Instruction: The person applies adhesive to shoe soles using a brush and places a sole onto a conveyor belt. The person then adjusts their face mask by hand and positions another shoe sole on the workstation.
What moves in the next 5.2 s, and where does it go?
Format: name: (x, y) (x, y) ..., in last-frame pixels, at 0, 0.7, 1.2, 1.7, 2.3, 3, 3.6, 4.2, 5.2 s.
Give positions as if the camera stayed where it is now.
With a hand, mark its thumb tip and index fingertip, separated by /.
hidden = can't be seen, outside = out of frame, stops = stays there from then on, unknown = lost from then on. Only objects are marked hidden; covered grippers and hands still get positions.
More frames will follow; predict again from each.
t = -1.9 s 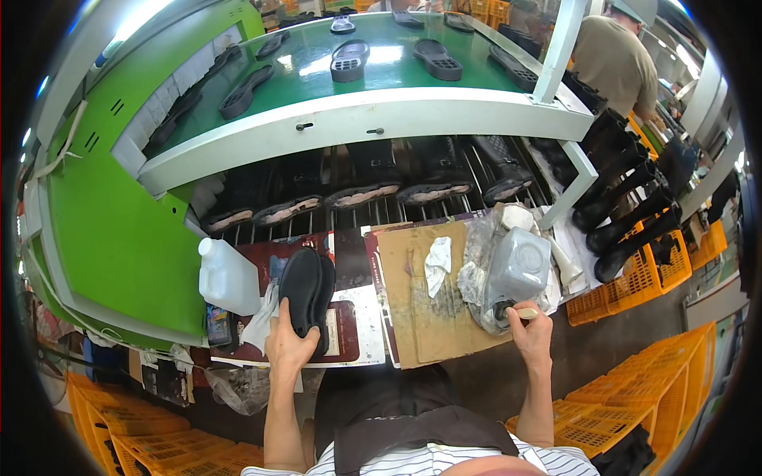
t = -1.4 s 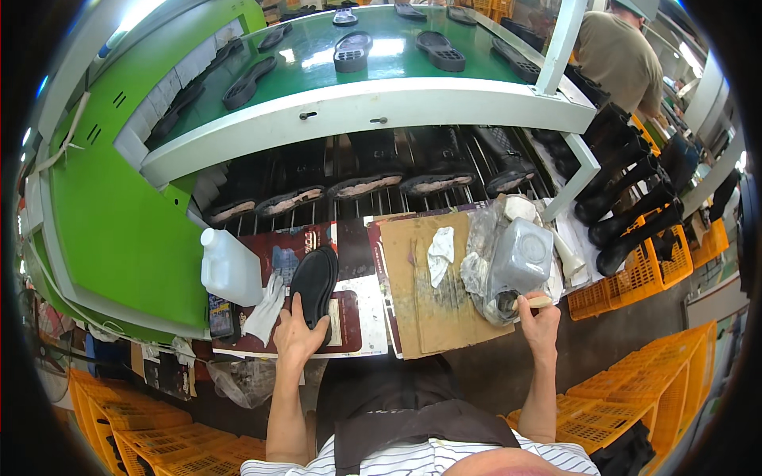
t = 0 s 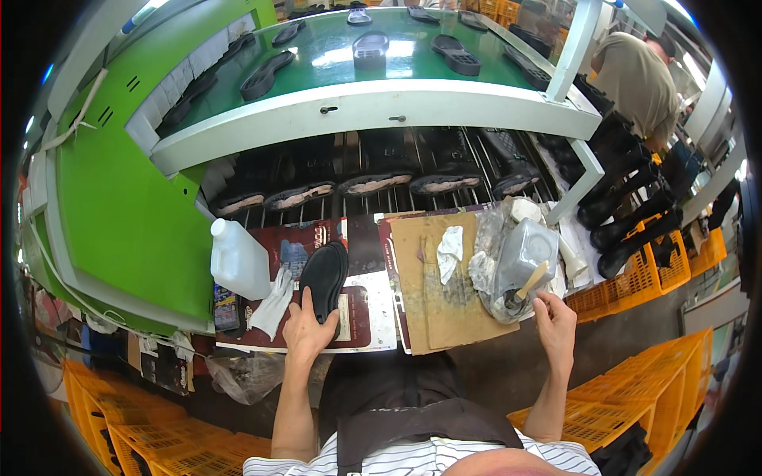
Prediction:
left hand: (336, 314)/(303, 288) (334, 312)/(301, 287) (330, 315)/(296, 291) (299, 298)/(279, 277) (319, 295)/(292, 268) (328, 312)/(299, 287) (330, 312)/(301, 288) (330, 312)/(301, 287) (331, 306)/(305, 282)
right hand: (535, 302)/(539, 293) outside outside/(612, 461) outside outside (644, 438)/(547, 442) (663, 459)/(600, 449) (553, 439)/(535, 451) (575, 415)/(559, 408)

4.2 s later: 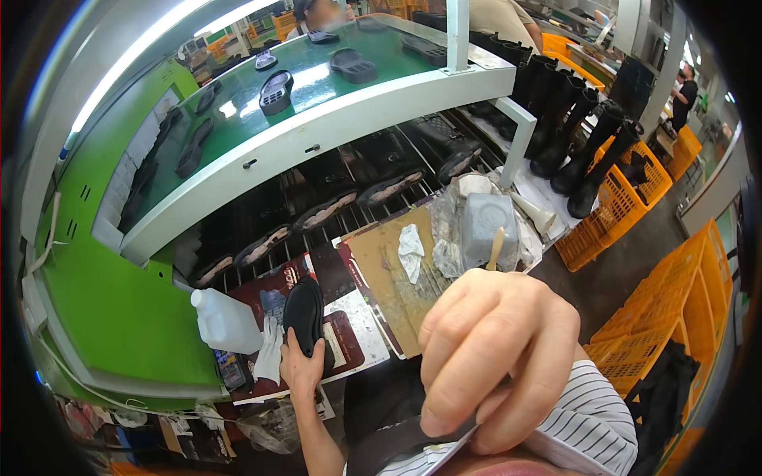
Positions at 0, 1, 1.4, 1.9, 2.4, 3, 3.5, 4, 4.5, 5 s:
right hand: (475, 430)/(475, 440) (514, 396)/(494, 390) (583, 391)/(569, 372) (629, 438)/(585, 419) (627, 428)/(597, 410) (658, 406)/(615, 397) (654, 381)/(611, 378) (639, 385)/(607, 379) (419, 386)/(405, 384) (421, 357)/(414, 340)

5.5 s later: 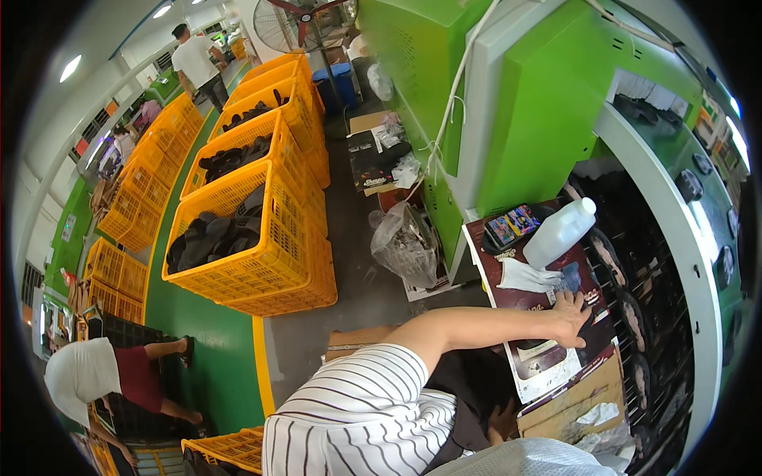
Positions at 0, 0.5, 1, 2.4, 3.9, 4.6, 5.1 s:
black shoe sole: (574, 326) (558, 320) stops
left hand: (579, 344)/(584, 306) (559, 343)/(579, 315) (560, 344)/(576, 317) (552, 340)/(570, 311) (558, 348)/(572, 317) stops
right hand: (496, 408)/(515, 397) (501, 404)/(506, 396) (501, 406)/(506, 400) (512, 390)/(519, 388) (491, 405)/(495, 404) (496, 410)/(501, 406) (497, 409)/(502, 404)

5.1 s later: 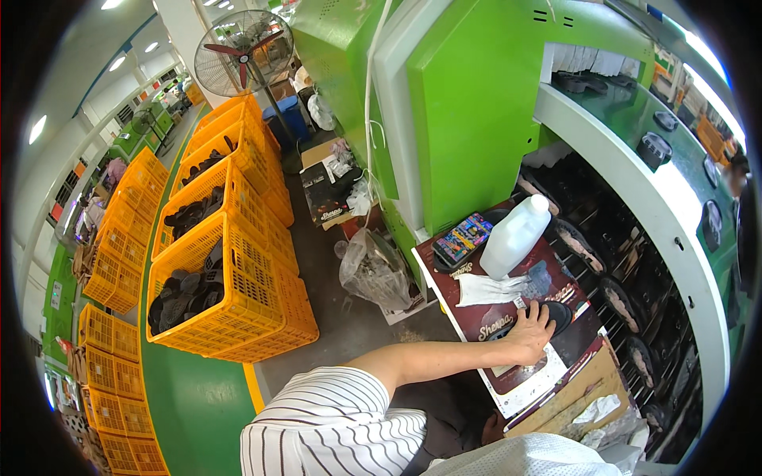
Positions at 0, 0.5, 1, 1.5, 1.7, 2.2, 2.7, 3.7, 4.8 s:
left hand: (541, 353)/(550, 320) (540, 353)/(550, 320) (539, 352)/(550, 320) (537, 352)/(547, 318) (541, 352)/(551, 319) (540, 352)/(550, 320) (537, 354)/(547, 321) outside outside

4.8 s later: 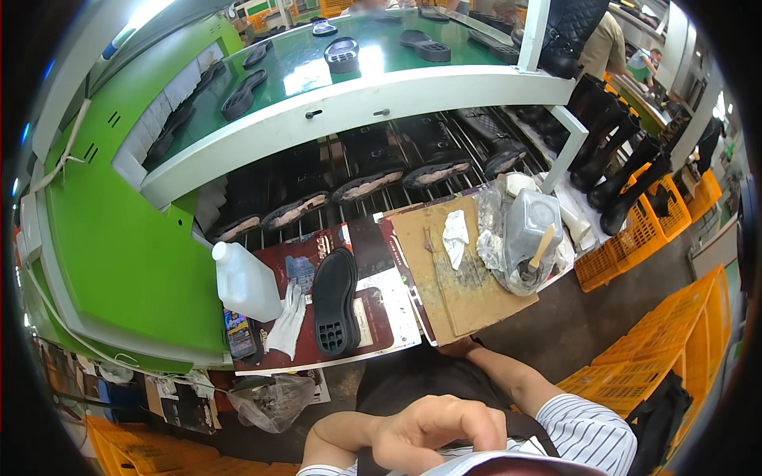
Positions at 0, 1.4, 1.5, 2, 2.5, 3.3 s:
left hand: (438, 471)/(484, 460) (370, 281)/(360, 251) (349, 268)/(329, 245) (360, 293)/(340, 267) unknown
right hand: (432, 340)/(427, 327) (429, 341)/(424, 326) (430, 339)/(426, 324) (433, 337)/(428, 324) (443, 332)/(441, 316) (425, 346)/(422, 333)

